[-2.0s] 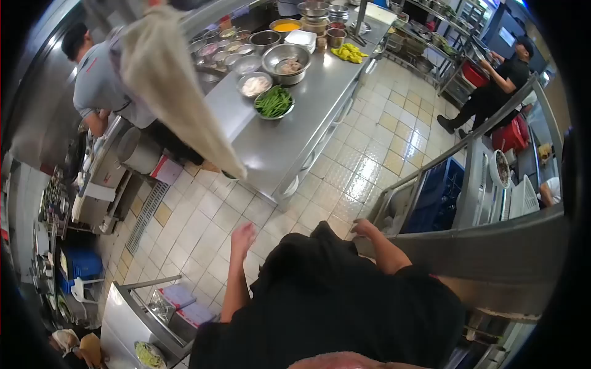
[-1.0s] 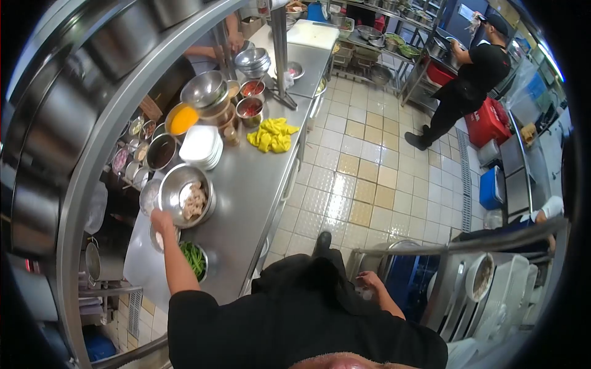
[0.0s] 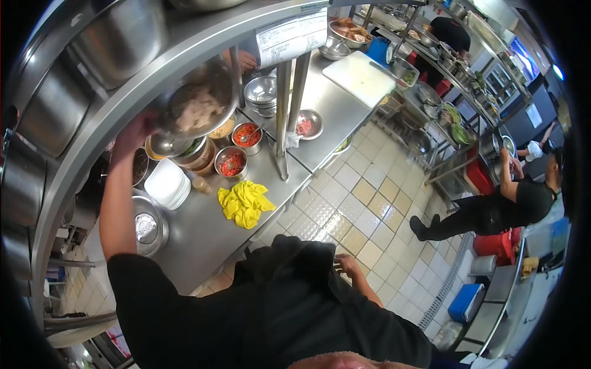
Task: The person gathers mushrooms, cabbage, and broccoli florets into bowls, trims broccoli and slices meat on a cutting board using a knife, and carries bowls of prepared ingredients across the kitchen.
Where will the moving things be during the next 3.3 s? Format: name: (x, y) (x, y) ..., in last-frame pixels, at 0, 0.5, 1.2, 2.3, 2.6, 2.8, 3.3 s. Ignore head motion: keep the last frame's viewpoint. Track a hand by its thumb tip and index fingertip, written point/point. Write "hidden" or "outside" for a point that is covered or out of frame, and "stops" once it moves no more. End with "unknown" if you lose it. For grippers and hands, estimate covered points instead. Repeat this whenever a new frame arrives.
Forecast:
steel mesh strainer bowl: (194, 101) (252, 83) (229, 90) (141, 222) stops
steel mixing bowl: (262, 90) hidden hidden (265, 92) (266, 96) (263, 95) (284, 80)
pale meat pieces: (197, 110) (252, 85) hidden (260, 92) (260, 96) (260, 97) hidden
left hand: (151, 113)/(151, 115) (232, 72)/(231, 69) (204, 111)/(201, 103) (142, 250)/(154, 257) (144, 251)/(154, 255) (143, 251)/(150, 253) (151, 264)/(146, 267)
right hand: (336, 262)/(333, 258) (357, 227)/(354, 225) (348, 162)/(345, 164) (285, 90)/(288, 91) (281, 90)/(283, 90) (283, 85)/(283, 89) (300, 77)/(303, 80)

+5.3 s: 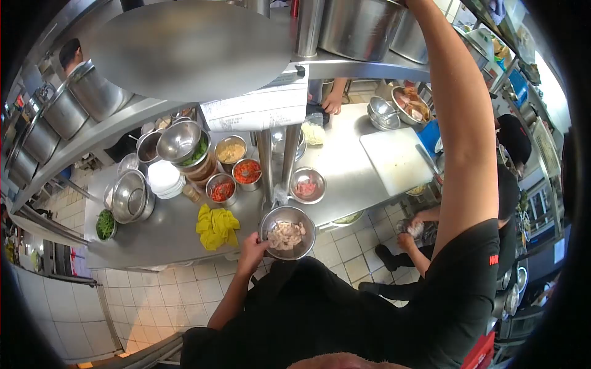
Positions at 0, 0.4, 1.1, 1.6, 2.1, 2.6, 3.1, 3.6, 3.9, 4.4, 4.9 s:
steel mixing bowl: (287, 232) (287, 228) (296, 222) (302, 217) (304, 214) (303, 218) (297, 224) (291, 225) (289, 228) (286, 233) (286, 235)
pale meat pieces: (286, 234) (285, 231) (294, 225) (301, 220) (302, 219) (302, 222) (296, 228) (290, 229) (288, 232) (286, 238) (286, 240)
handful of small round mushroom pieces: hidden hidden hidden (370, 152) (309, 206) (301, 212) (295, 220) (289, 221) (286, 224) (283, 229) (282, 232)
right hand: (353, 6)/(347, 7) outside unknown

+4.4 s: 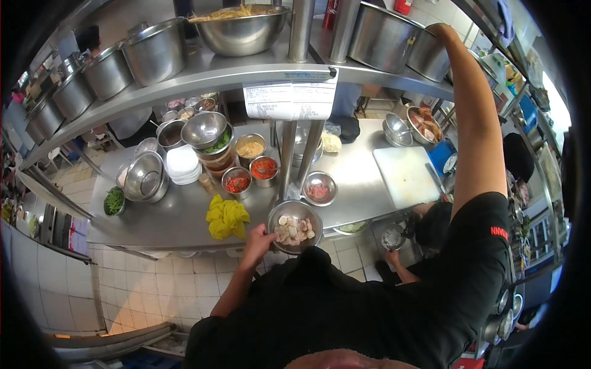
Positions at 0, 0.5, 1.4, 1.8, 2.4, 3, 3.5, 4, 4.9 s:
steel mixing bowl: (295, 227) (294, 230) (314, 222) (324, 216) (325, 214) (332, 210) (341, 204) (345, 205) (352, 204)
pale meat pieces: (294, 232) (293, 234) (313, 225) (321, 221) (320, 218) (326, 215) (338, 209) (343, 211) (349, 211)
handful of small round mushroom pieces: (292, 223) (291, 226) (312, 214) hidden hidden hidden hidden hidden hidden
handful of long white mushroom slices: hidden hidden hidden (335, 201) (336, 202) (336, 203) (342, 197) (346, 198) (353, 198)
left hand: (276, 235)/(273, 234) (276, 239)/(274, 238) (296, 227)/(293, 226) (304, 220)/(305, 217) (304, 217)/(305, 213) (312, 211)/(313, 208) (326, 212)/(323, 208) (330, 212)/(326, 212) (339, 211)/(337, 209)
right hand: (427, 40)/(428, 38) (421, 37)/(422, 37) (470, 69)/(462, 65) (341, 196)/(338, 192) (343, 202)/(336, 192) (460, 99)/(456, 94) (473, 63)/(471, 61) (474, 56)/(472, 54) (396, 159)/(392, 165)

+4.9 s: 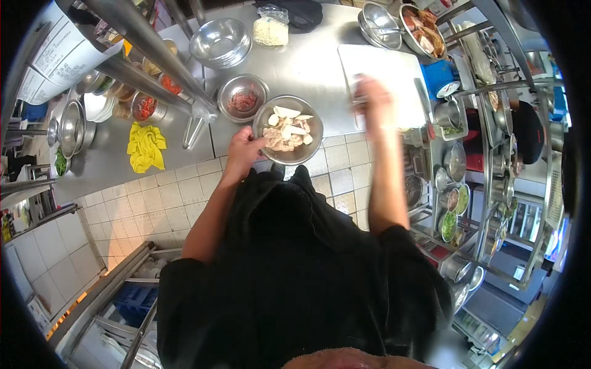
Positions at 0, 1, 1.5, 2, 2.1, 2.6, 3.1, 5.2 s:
steel mixing bowl: (288, 130) (265, 180) (280, 193) (281, 175) (279, 171) (286, 142) (284, 132) (258, 165)
pale meat pieces: (282, 140) (268, 189) (282, 198) (282, 182) (280, 177) (285, 147) hidden hidden
handful of long white mushroom slices: (290, 120) (260, 174) (277, 190) (276, 172) (274, 168) hidden hidden hidden
handful of brown shiitake slices: (360, 100) (260, 177) (277, 191) (277, 173) (275, 169) (280, 140) hidden hidden
handful of chopped cabbage: hidden hidden (290, 121) (278, 121) (279, 120) (301, 129) (289, 131) (257, 167)
left hand: (266, 140)/(265, 136) (264, 197)/(263, 200) (281, 203)/(280, 207) (281, 186)/(280, 190) (279, 182)/(278, 186) (284, 153)/(282, 154) (288, 140)/(286, 142) (258, 180)/(257, 180)
right hand: (364, 77)/(356, 83) (306, 156)/(303, 148) (293, 126)/(299, 119) (278, 128)/(287, 121) (281, 128)/(288, 122) (295, 119)/(296, 113) (295, 132)/(292, 128) (265, 152)/(258, 149)

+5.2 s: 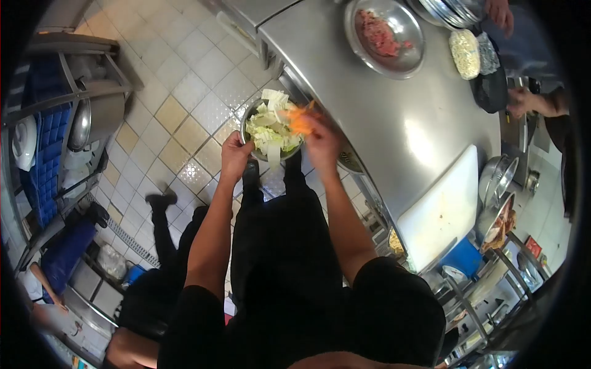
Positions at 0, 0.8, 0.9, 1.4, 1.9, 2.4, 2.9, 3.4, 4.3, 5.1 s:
steel mixing bowl: (273, 129) (381, 177) (406, 169) (475, 135) stops
empty steel mixing bowl: hidden outside outside outside outside outside (459, 67) (239, 178) (134, 176) (155, 186)
handful of chopped cabbage: (271, 131) (375, 191) (400, 184) (477, 132) stops
handful of carrot strips: (299, 119) (393, 171) (417, 160) (483, 140) stops
left hand: (251, 143)/(250, 142) (338, 185)/(333, 187) (371, 174)/(372, 171) (446, 133)/(440, 126) (455, 5)/outside outside (529, 127)/(501, 120) (203, 219)/(205, 213) (118, 183)/(119, 192) (139, 208)/(134, 199)
right hand: (306, 131)/(304, 117) (438, 184)/(449, 169) (434, 183)/(439, 169) (463, 171)/(456, 159) (385, 227)/(386, 221) (353, 264)/(353, 258) (342, 259)/(336, 255) (306, 280)/(304, 275) (236, 296)/(237, 289) (238, 310)/(238, 305)

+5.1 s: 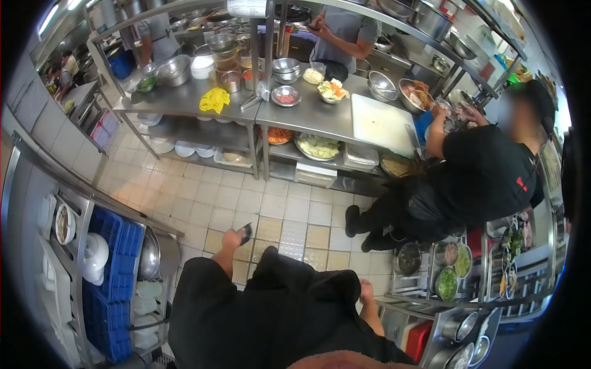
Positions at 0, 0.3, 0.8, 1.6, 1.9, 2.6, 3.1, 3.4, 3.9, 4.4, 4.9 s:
empty steel mixing bowl: (245, 233) (255, 246) (267, 245) (253, 261) (257, 255) (241, 273) (276, 257) (296, 247) (329, 230) (355, 203) (372, 201)
left hand: (243, 229)/(235, 236) (257, 245)/(247, 249) (269, 244)/(258, 249) (254, 260)/(245, 262) (258, 256)/(249, 257) (255, 267)/(244, 270) (272, 283)/(265, 284) (296, 265)/(291, 264) (340, 227)/(333, 226) (362, 201)/(358, 202) (375, 196)/(375, 196)
right hand: (358, 281)/(355, 279) (347, 332)/(349, 332) (361, 312)/(359, 310) (358, 319)/(356, 317) (364, 313)/(362, 311) (352, 334)/(349, 333) (384, 298)/(382, 297) (409, 272)/(407, 271) (425, 224)/(424, 223) (448, 184)/(448, 183) (432, 167)/(439, 162)

